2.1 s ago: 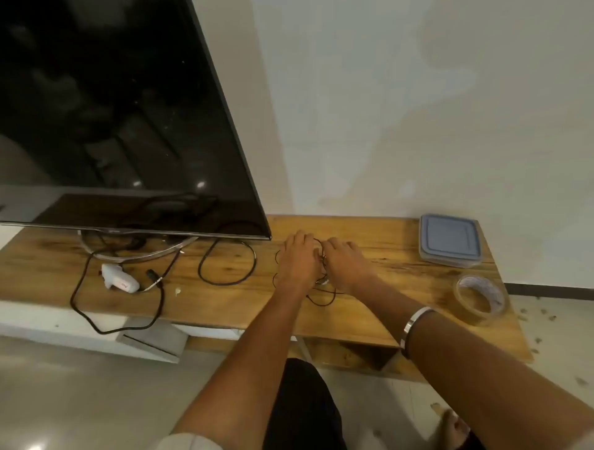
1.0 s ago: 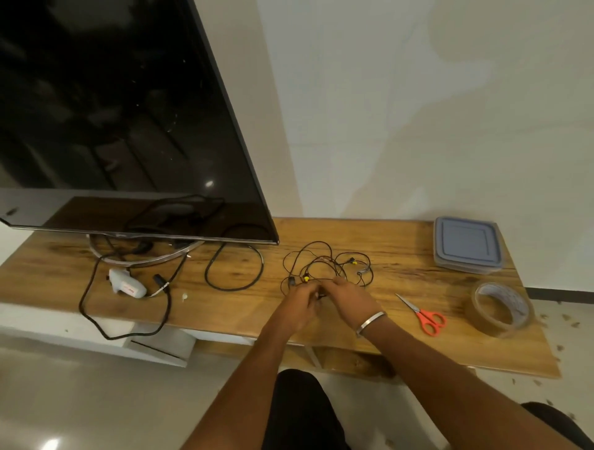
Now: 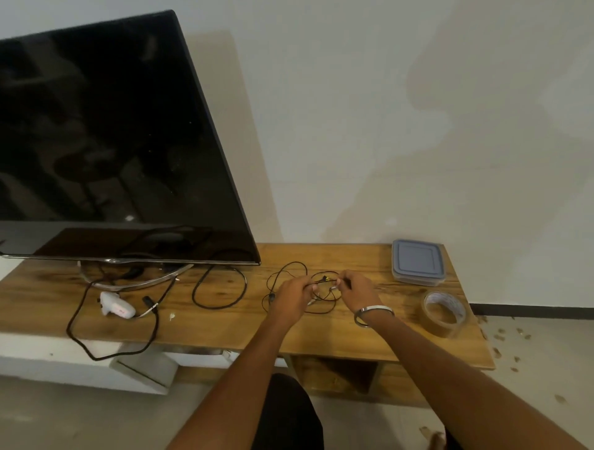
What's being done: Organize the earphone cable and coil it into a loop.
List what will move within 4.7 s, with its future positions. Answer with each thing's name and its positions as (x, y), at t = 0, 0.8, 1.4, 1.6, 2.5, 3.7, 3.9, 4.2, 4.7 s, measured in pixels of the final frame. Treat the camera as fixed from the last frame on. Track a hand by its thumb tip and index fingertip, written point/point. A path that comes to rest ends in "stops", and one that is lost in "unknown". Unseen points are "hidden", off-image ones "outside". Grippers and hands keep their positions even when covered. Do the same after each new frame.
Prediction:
black earphones with yellow earbuds: (324, 286) (325, 284) (327, 283) (328, 285) (330, 280) (326, 278) (332, 284) (329, 284) (339, 286)
left hand: (314, 285)/(316, 292) (319, 275)/(318, 285) (317, 273)/(317, 282) (327, 274)/(328, 283) (329, 267)/(329, 276) (323, 265)/(326, 273) (329, 273)/(330, 284) (325, 278)/(324, 288) (331, 281)/(330, 292)
right hand: (339, 280)/(335, 283) (351, 279)/(345, 274) (355, 269)/(348, 272) (340, 280)/(333, 268) (357, 271)/(351, 259) (365, 257)/(358, 254) (338, 288)/(330, 276) (338, 275)/(335, 277) (338, 294)/(335, 272)

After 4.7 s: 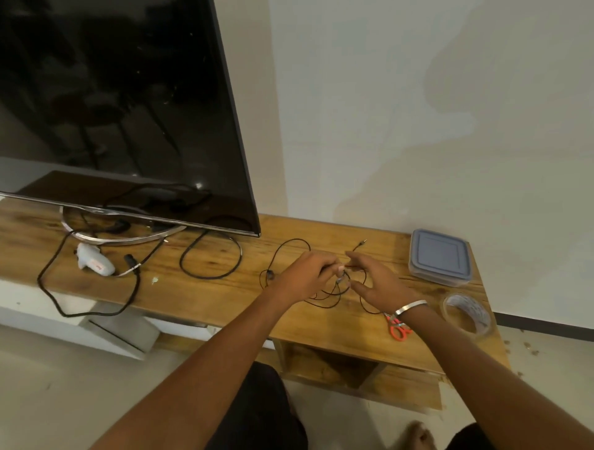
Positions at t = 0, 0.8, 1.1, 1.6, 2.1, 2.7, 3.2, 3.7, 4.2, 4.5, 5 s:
black earphones with yellow earbuds: (349, 273) (347, 272) (348, 263) (352, 267) (360, 263) (352, 269) (361, 265) (354, 269) (362, 269) (356, 286) (369, 283)
left hand: (340, 265)/(338, 278) (340, 262)/(337, 275) (331, 262)/(329, 271) (343, 257)/(342, 268) (337, 258)/(334, 267) (344, 260)/(344, 267) (340, 260)/(334, 268) (344, 262)/(342, 267) (336, 261)/(339, 271) stops
right hand: (346, 282)/(345, 255) (338, 276)/(332, 267) (359, 256)/(351, 259) (343, 264)/(337, 252) (377, 254)/(370, 257) (340, 267)/(335, 258) (375, 257)/(369, 259) (349, 264)/(347, 258) (372, 261)/(372, 246) (343, 269)/(337, 253) (373, 258)/(366, 258)

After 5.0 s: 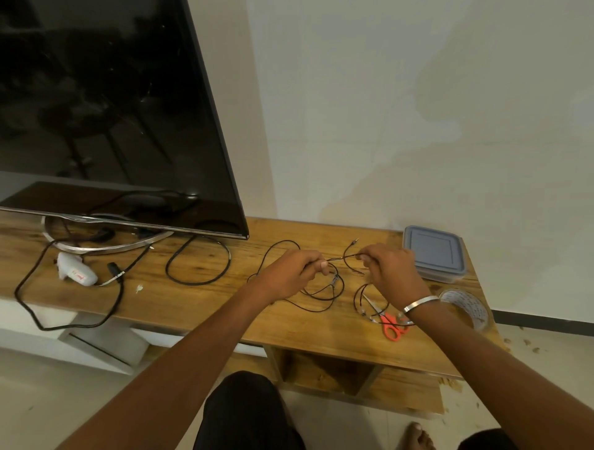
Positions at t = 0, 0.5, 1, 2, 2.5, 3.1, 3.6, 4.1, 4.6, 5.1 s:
black earphones with yellow earbuds: (360, 280) (359, 301) (358, 283) (354, 284) (340, 285) (337, 287) (334, 289) (329, 273) (331, 286) (338, 286)
left hand: (326, 260)/(329, 273) (327, 264)/(328, 276) (320, 275)/(321, 290) (324, 248)/(339, 258) (325, 271)/(331, 279) (334, 293)/(340, 302) (332, 274)/(339, 287) (323, 241)/(340, 247) (329, 275)/(336, 278) (334, 292)/(341, 301)
right hand: (364, 254)/(357, 255) (341, 259)/(334, 261) (362, 253)/(354, 257) (324, 296)/(317, 297) (332, 307)/(327, 304) (335, 287)/(330, 286) (346, 279)/(333, 276) (327, 304)/(318, 306) (331, 298)/(327, 302) (345, 281)/(342, 282)

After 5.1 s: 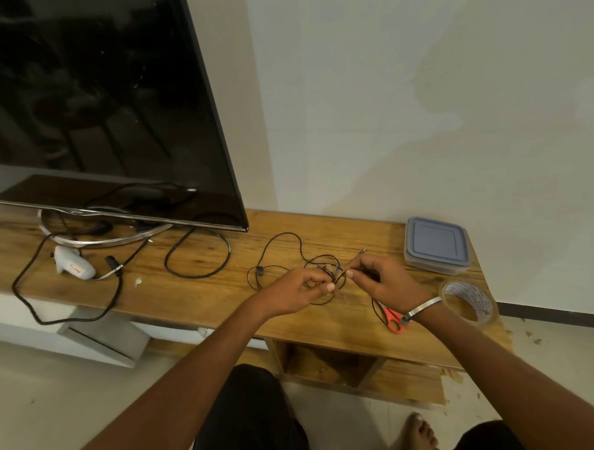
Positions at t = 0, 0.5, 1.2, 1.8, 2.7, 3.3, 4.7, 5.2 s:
black earphones with yellow earbuds: (340, 278) (338, 286) (335, 256) (326, 266) (333, 288) (334, 260) (326, 257) (326, 266)
left hand: (336, 285)/(343, 293) (345, 273)/(352, 285) (336, 241)/(351, 246) (330, 272)/(334, 280) (341, 278)/(339, 296) (333, 239)/(340, 255) (330, 245)/(343, 255) (327, 255)/(342, 251)
right hand: (347, 273)/(344, 275) (353, 265)/(341, 266) (332, 289)/(323, 291) (343, 275)/(335, 277) (349, 266)/(342, 266) (341, 283)/(335, 290) (326, 275)/(336, 266) (330, 287)/(324, 277)

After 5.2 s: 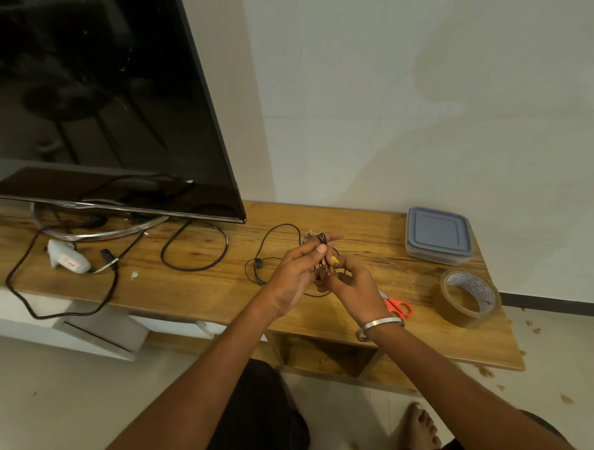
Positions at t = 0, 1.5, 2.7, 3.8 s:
black earphones with yellow earbuds: (326, 257) (371, 222) (371, 235) (367, 238)
black earphones with grey earbuds: (279, 257) (279, 257) (279, 257) (296, 259)
left hand: (326, 245)/(342, 241) (350, 222)/(354, 230) (355, 231)/(351, 233) (274, 264)/(282, 262)
right hand: (329, 278)/(324, 268) (378, 233)/(381, 226) (377, 248)/(379, 239) (316, 281)/(305, 270)

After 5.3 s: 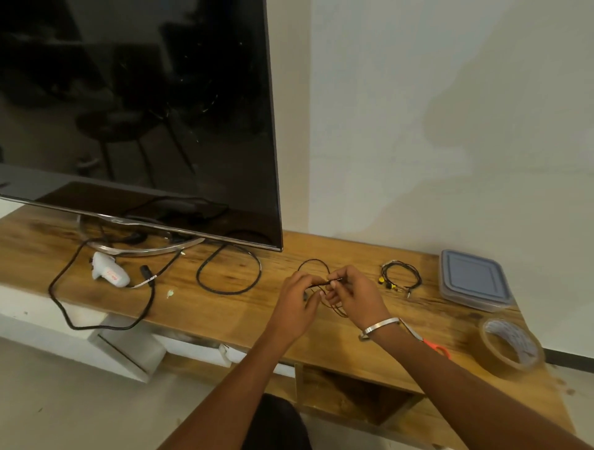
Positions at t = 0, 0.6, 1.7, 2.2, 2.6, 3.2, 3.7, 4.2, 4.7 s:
black earphones with grey earbuds: (321, 288) (331, 298) (328, 301) (335, 310) (346, 304) (346, 309) (350, 311) stops
left hand: (321, 292)/(326, 282) (333, 279)/(338, 272) (321, 255)/(326, 255) (350, 269)/(355, 267) (341, 268)/(344, 268) (364, 276)/(366, 277) (362, 281)/(364, 287) (367, 279)/(366, 285) (370, 279)/(373, 280)
right hand: (334, 282)/(330, 280) (343, 298)/(336, 289) (337, 325)/(344, 287) (351, 274)/(349, 252) (392, 273)/(379, 273) (363, 287)/(359, 275) (375, 276)/(369, 276) (383, 288)/(382, 256) (375, 279)/(372, 281)

